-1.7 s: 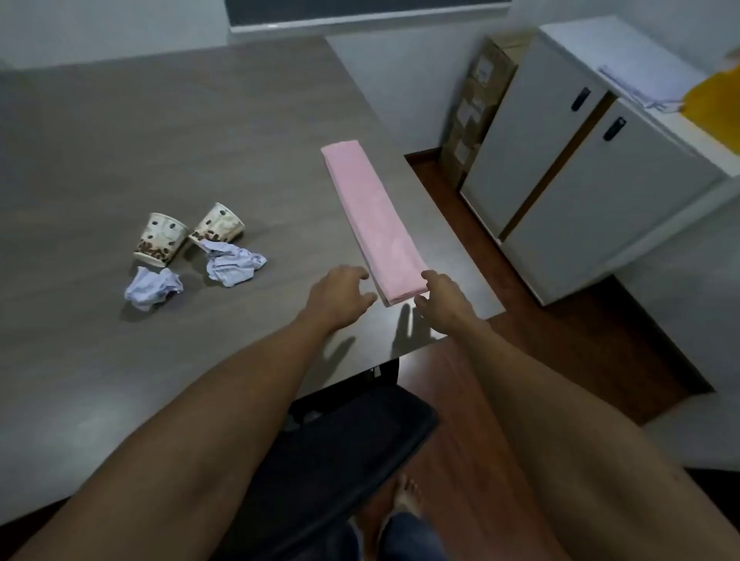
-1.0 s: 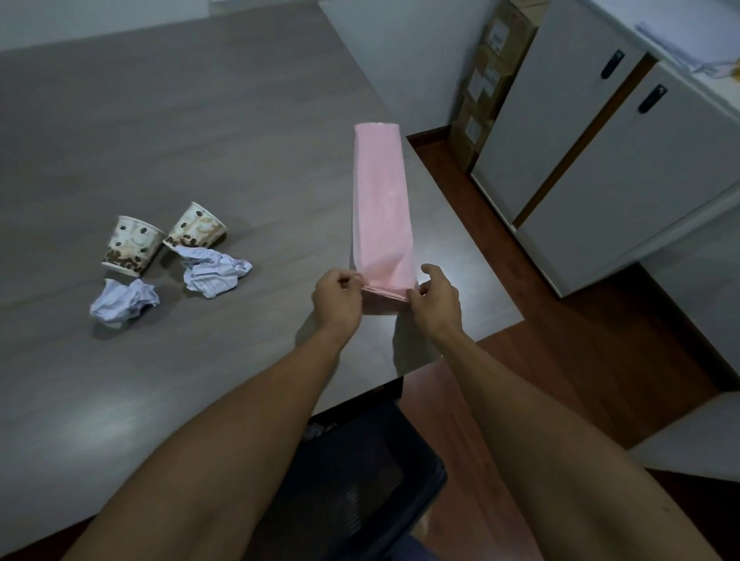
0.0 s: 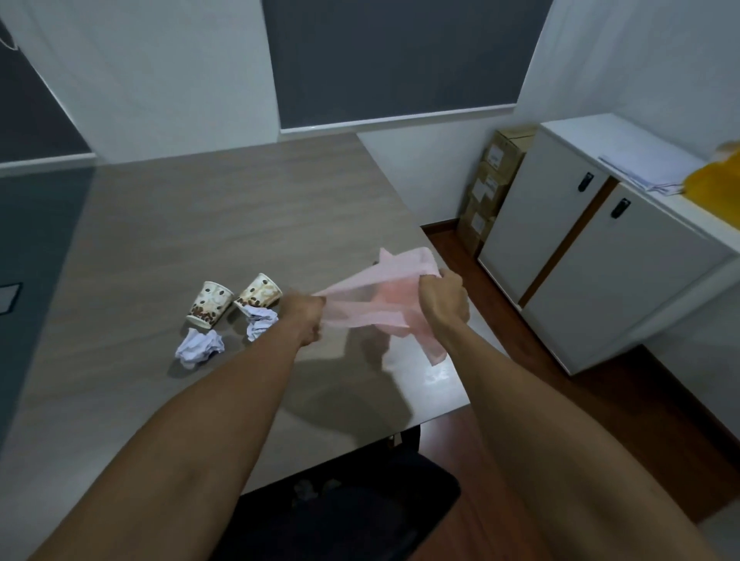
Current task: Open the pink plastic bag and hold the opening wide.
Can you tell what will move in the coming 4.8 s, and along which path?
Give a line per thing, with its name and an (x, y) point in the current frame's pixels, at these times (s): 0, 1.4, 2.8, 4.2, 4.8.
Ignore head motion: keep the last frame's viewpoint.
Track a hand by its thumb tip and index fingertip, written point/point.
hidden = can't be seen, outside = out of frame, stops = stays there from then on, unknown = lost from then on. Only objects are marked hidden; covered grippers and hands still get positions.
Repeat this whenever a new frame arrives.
pink plastic bag: (387, 298) (405, 326) (365, 314) (389, 294) (363, 330)
left hand: (328, 301)/(323, 307) (362, 272)/(372, 263) (285, 256)/(292, 264) (313, 285)/(314, 277) (322, 343)/(327, 266)
right hand: (428, 277)/(427, 279) (443, 278)/(442, 294) (417, 308)/(436, 291) (469, 285)/(480, 278) (411, 336)/(404, 312)

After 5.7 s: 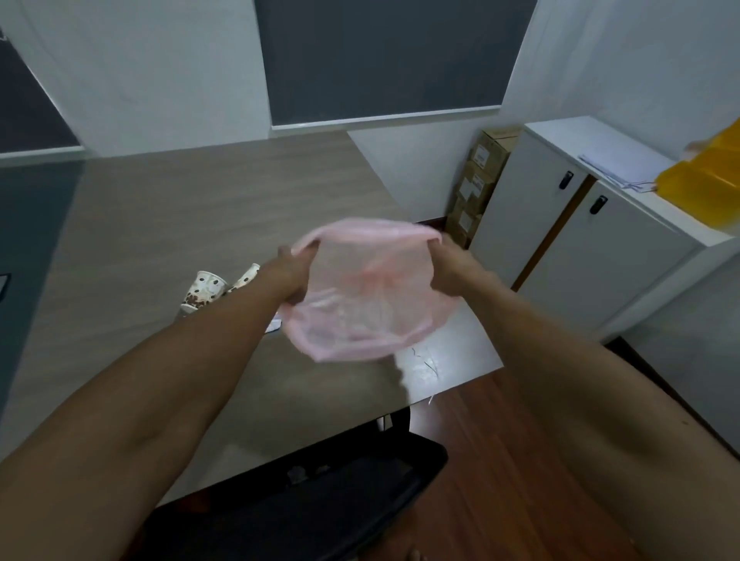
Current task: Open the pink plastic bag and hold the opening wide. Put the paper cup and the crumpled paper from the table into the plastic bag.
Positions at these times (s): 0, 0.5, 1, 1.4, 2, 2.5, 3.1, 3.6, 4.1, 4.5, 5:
pink plastic bag: (368, 289) (369, 318) (286, 254) (61, 248) (46, 371) (56, 355) (105, 352) (108, 342) (93, 343) (122, 327) (140, 327)
crumpled white paper ball: (191, 331) (191, 331) (191, 331) (191, 331) (168, 340) (105, 304) (72, 341) stops
patterned paper cup: (205, 291) (205, 291) (205, 291) (205, 291) (205, 291) (205, 291) (204, 288) (186, 247) (87, 350) (127, 348) (149, 358)
crumpled white paper ball: (274, 325) (274, 325) (274, 325) (274, 325) (274, 325) (274, 325) (274, 325) (274, 325) (274, 325) (274, 325) (258, 318)
left hand: (290, 286)/(320, 235) (306, 346)/(309, 261) (207, 253)/(200, 208) outside outside (4, 367)/outside (46, 347)/(42, 343) (41, 322)/(42, 281) (24, 314)/(39, 285) (17, 321)/(44, 279) (55, 300)/(72, 275)
right hand: (436, 280)/(429, 242) (429, 323)/(414, 270) (349, 236)/(347, 208) (197, 257)/(161, 201) (177, 340)/(167, 317) (115, 315)/(136, 295) (209, 286)/(217, 280) (193, 254)/(203, 258) (99, 369)/(98, 359) (131, 357)/(140, 339) (257, 330)/(265, 311)

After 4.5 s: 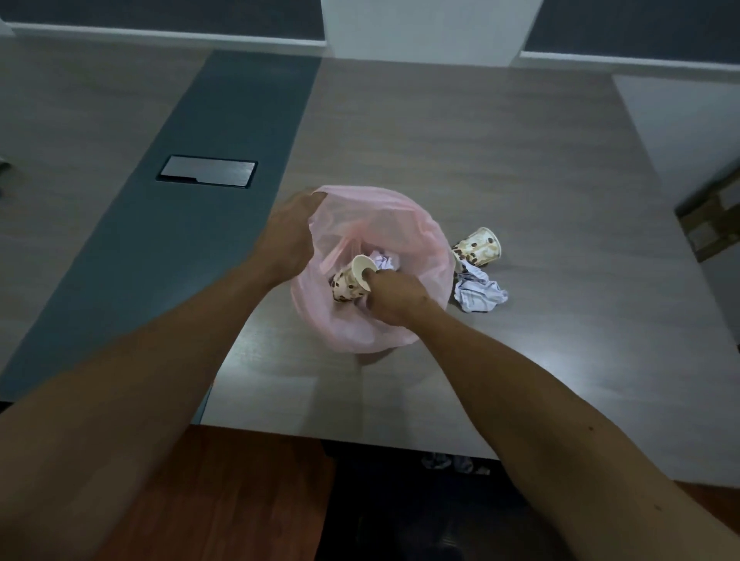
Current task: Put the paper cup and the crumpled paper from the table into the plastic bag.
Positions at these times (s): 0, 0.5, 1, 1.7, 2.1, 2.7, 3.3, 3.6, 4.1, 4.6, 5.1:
pink plastic bag: (372, 266) (388, 272) (386, 269) (388, 265) (381, 260) (369, 265) (437, 266) (531, 274) (575, 319) stops
patterned paper cup: (353, 279) (368, 295) stops
crumpled white paper ball: (479, 290) (467, 290) (399, 244) (529, 310) stops
patterned paper cup: (478, 248) (478, 248) (478, 248) (481, 273) (423, 215) (564, 286) stops
left hand: (296, 230)/(325, 193) (331, 220)/(348, 198) (336, 227)/(358, 187) (337, 231)/(354, 207) (335, 227)/(356, 175) (312, 236)/(335, 186) (352, 240)/(378, 179) (437, 246)/(470, 181) (509, 310)/(519, 245) (497, 327)/(514, 271) (509, 412)/(493, 370)
right hand: (362, 294)/(369, 276) (469, 305)/(482, 287) (399, 263)/(410, 245) (500, 264)/(510, 270) (439, 246)/(447, 253) (423, 245)/(455, 236) (524, 241)/(526, 266) (629, 251)/(626, 280) (671, 300)/(653, 317) (669, 312)/(688, 299) (649, 380)/(638, 376)

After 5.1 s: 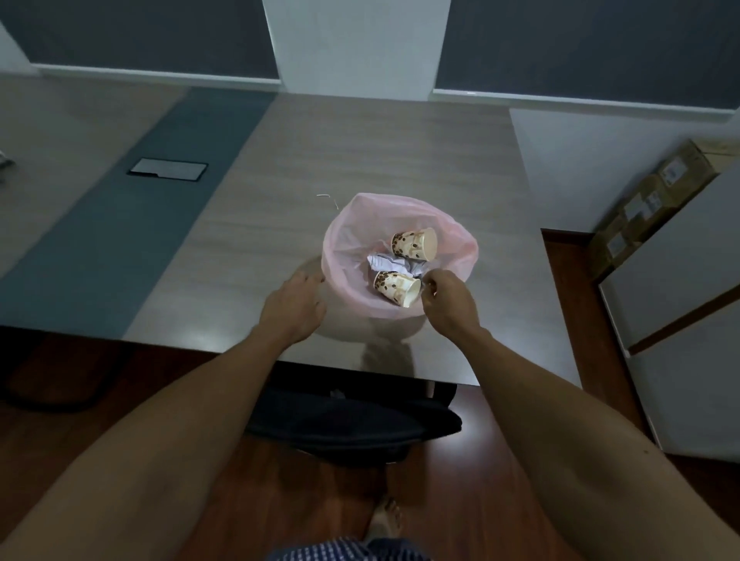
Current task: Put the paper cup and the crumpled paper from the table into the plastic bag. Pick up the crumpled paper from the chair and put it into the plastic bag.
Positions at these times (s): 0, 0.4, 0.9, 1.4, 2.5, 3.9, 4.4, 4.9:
black mesh office chair: (353, 414) (353, 414) (325, 434) (313, 450) (180, 479) (208, 469) stops
small crumpled white paper: hidden hidden hidden hidden (227, 493) (227, 493) (247, 475) (241, 458)
crumpled printed white paper: hidden hidden hidden hidden (232, 455) (232, 455) (237, 455) (259, 417)
left hand: (321, 303)/(318, 278) (281, 373)/(276, 349) (251, 429)/(240, 440) (202, 432)/(212, 416) (4, 414)/(33, 400) (262, 488)/(240, 469) (267, 480)/(240, 481) (254, 455)/(224, 461)
right hand: (431, 287)/(427, 287) (408, 367)/(408, 371) (374, 454)/(409, 448) (353, 471)/(373, 464) outside (278, 435)/(269, 420) (247, 452)/(237, 449) (272, 414)/(268, 407)

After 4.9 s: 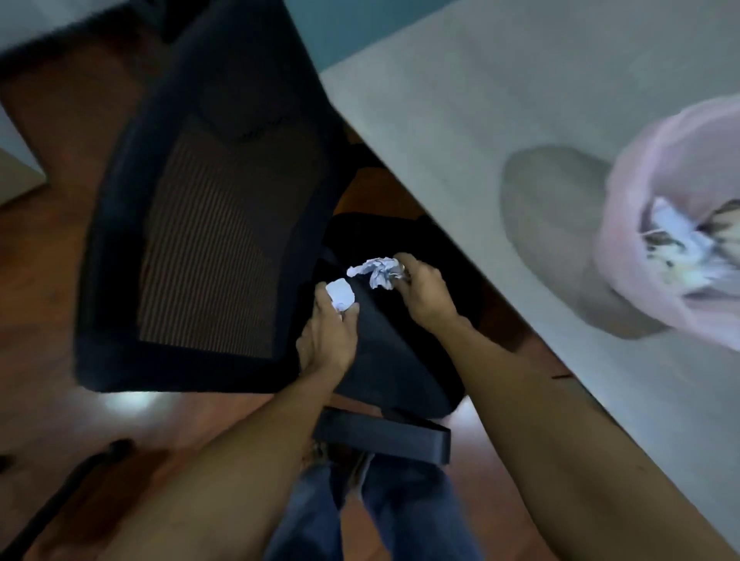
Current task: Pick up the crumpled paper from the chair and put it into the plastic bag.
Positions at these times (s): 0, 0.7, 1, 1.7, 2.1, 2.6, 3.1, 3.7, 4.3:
black mesh office chair: (295, 272) (295, 272) (295, 272) (295, 272) (295, 272) (279, 281) (301, 283) (364, 304) (422, 310)
small crumpled white paper: (340, 295) (700, 193) (739, 179) (619, 214) stops
crumpled printed white paper: (379, 272) outside outside (723, 253) stops
left hand: (353, 303)/(322, 283) (728, 220)/(702, 186) outside (664, 89)/(657, 87) (382, 75)/(395, 65) (161, 85)/(174, 75) (164, 94)/(191, 74) (271, 218)/(272, 170) (363, 189)/(352, 183)
right hand: (393, 281)/(393, 270) outside outside outside (510, 260)/(538, 236) (101, 222)/(194, 231) (47, 267)/(135, 253) (310, 428)/(359, 387) (570, 498)/(588, 514)

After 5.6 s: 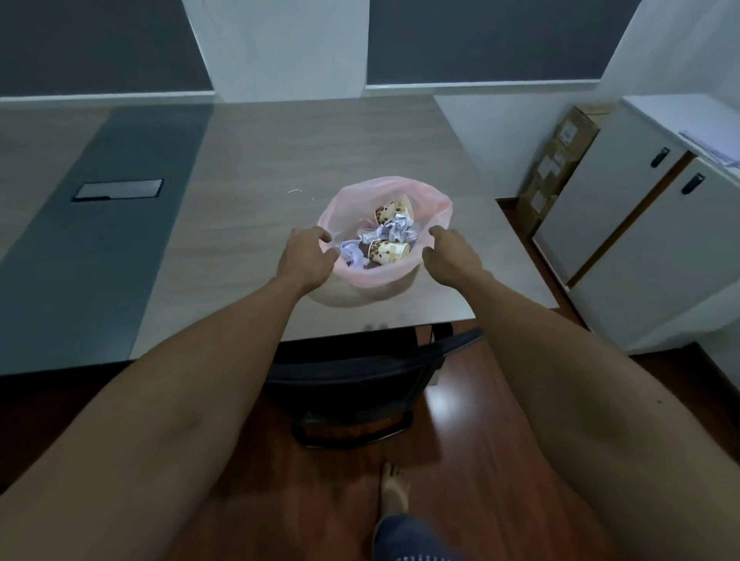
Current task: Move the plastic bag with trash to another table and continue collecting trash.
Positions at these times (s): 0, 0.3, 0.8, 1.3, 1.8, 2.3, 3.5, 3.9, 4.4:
pink plastic bag: (384, 230) (385, 232) (381, 232) (298, 214) (94, 258) outside outside outside outside
left hand: (336, 252)/(329, 243) (343, 227)/(340, 216) (342, 227)/(327, 200) (245, 228)/(229, 187) (1, 289)/outside outside outside outside outside
right hand: (431, 248)/(433, 233) (428, 218)/(432, 206) (424, 213)/(430, 199) (339, 191)/(336, 161) (134, 231)/(121, 198) outside outside outside outside

